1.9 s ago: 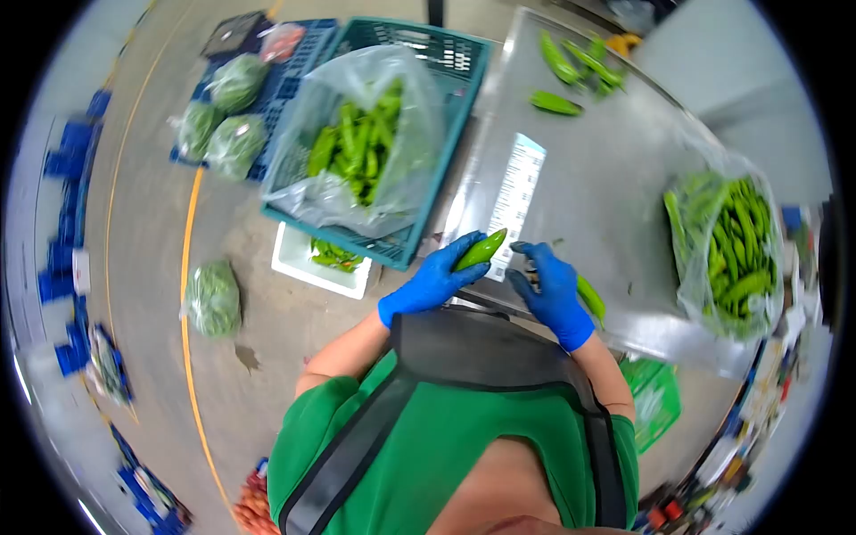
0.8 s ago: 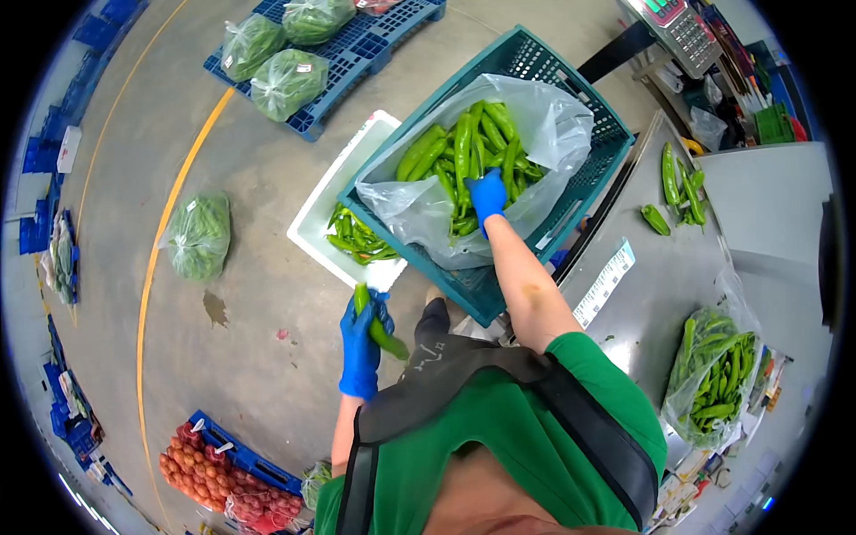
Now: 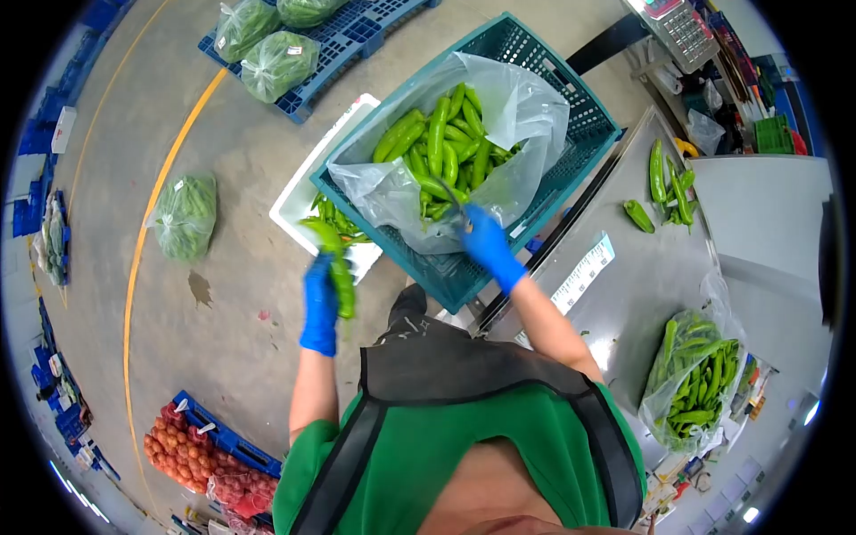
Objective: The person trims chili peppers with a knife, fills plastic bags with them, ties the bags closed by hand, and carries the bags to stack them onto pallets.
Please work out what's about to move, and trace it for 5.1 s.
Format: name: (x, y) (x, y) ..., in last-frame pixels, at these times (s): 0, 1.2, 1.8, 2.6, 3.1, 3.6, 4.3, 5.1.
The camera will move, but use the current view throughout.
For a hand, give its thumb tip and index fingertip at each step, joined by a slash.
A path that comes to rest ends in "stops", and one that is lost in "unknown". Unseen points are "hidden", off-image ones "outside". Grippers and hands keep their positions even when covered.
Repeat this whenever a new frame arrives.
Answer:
curved knife with wooden handle: (455, 205) (570, 143) (634, 374) (622, 383) stops
clear plastic bag partly filled with peppers: (448, 150) (472, 174) (496, 186) (477, 177) (475, 179) (477, 192) (457, 151) (524, 186)
long green chili pepper: (581, 378) (581, 378) (581, 378) (496, 209) hidden hidden hidden hidden
left hand: (331, 253)/(339, 243) (382, 305)/(381, 283) (469, 289)/(448, 276) (404, 194)/(426, 147) (390, 183)/(383, 143) (391, 202)/(393, 165) (341, 164)/(336, 125) (628, 398)/(649, 381)
right hand: (461, 230)/(458, 207) (587, 166)/(579, 150) (632, 375)/(642, 370) (504, 208)/(497, 204) (496, 161)/(496, 160) (506, 175)/(502, 171) (512, 66)/(513, 26) (692, 405)/(709, 406)

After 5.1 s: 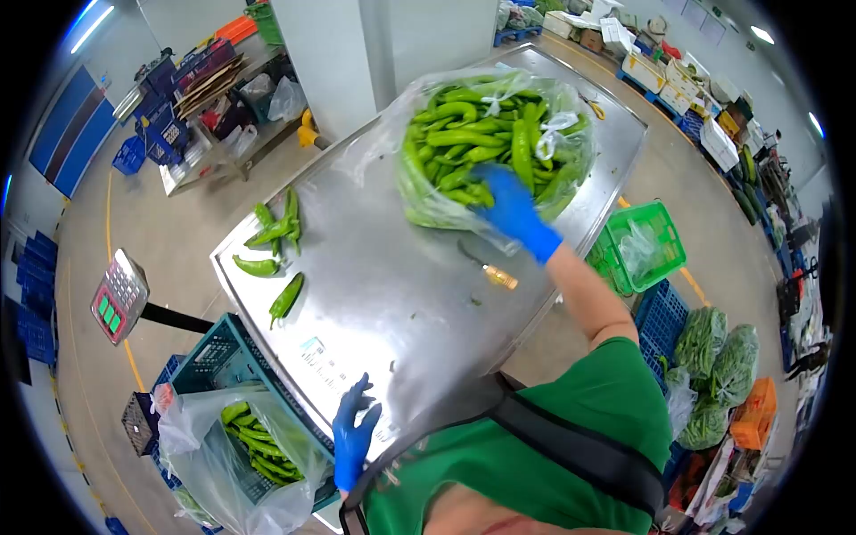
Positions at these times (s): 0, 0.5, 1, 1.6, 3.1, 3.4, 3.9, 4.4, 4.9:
torn-open bag of green peppers: (492, 147) (501, 149) (501, 150) (506, 149) (486, 164) stops
small bunch of green chili peppers: hidden hidden hidden hidden (396, 351) (390, 346) (397, 350) (349, 411) hidden
bunch of long green chili peppers: hidden hidden hidden hidden (392, 298) (392, 298) (370, 295) (381, 285) (233, 473)
left hand: (381, 409)/(366, 378) (495, 171)/(490, 121) (489, 149)/(480, 121) (454, 139)/(450, 127) (383, 335)/(389, 330) (386, 328)/(383, 329) (394, 337)/(390, 331) (339, 411)/(341, 398) (295, 474)/(282, 467)
right hand: (465, 216)/(467, 177) (523, 167)/(515, 129) (535, 146)/(530, 116) (552, 144)/(552, 116) (469, 324)/(472, 279) (480, 303)/(480, 261) (411, 313)/(395, 264) (434, 295)/(417, 271) (323, 427)/(298, 406)

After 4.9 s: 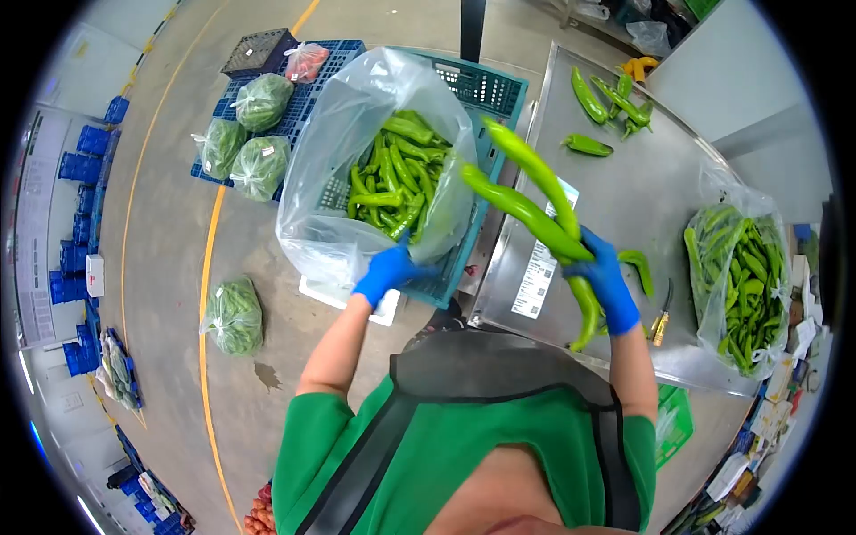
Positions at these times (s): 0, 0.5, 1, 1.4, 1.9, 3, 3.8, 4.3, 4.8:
torn-open bag of green peppers: (738, 281) (738, 281) (738, 281) (738, 281) (738, 281) (744, 286) (748, 355) (664, 495) (569, 506)
pair of green chili peppers: (639, 267) (639, 267) (653, 323) (644, 336) hidden hidden hidden hidden hidden
left hand: (428, 243)/(417, 222) (433, 279)/(446, 259) (523, 295)/(531, 274) (579, 355)/(591, 333) (410, 196)/(432, 196) (732, 214)/(735, 210) (787, 281)/(782, 274) (724, 460)/(720, 454) (615, 510)/(613, 512)
right hand: (585, 274)/(583, 233) (546, 233)/(543, 217) (655, 318)/(664, 304) (620, 336)/(631, 321) (614, 297)/(631, 283) (771, 372)/(772, 362) (757, 453)/(757, 452) outside outside/(542, 534)

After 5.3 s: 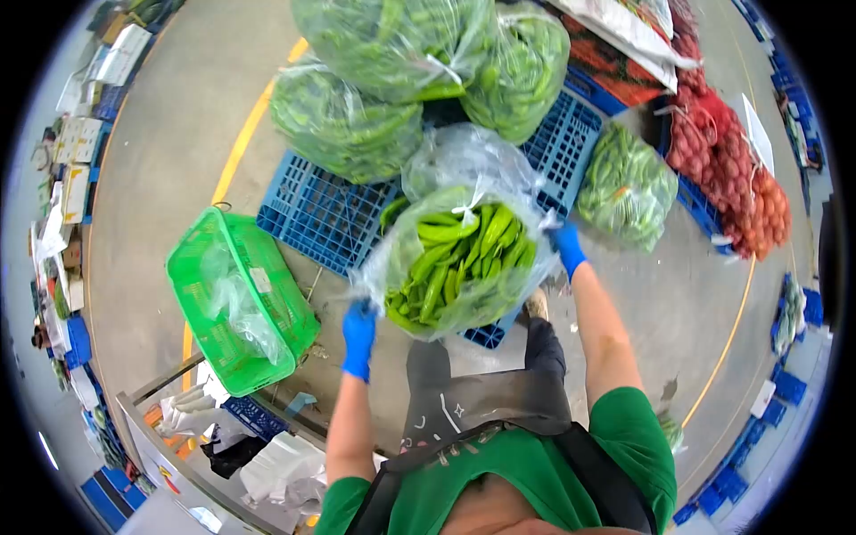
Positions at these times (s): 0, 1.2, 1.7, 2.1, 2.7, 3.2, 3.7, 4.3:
full tied bag of green peppers: (395, 40) (381, 16) (344, 55) (358, 409) outside outside outside outside
left hand: (372, 307)/(368, 298) (400, 342)/(400, 337) (423, 201)/(460, 192) (383, 356)/(421, 335) outside/(412, 527) outside outside outside
right hand: (545, 229)/(547, 225) (441, 88)/(441, 74) (433, 37)/(445, 29) (462, 488)/(465, 440) outside unknown

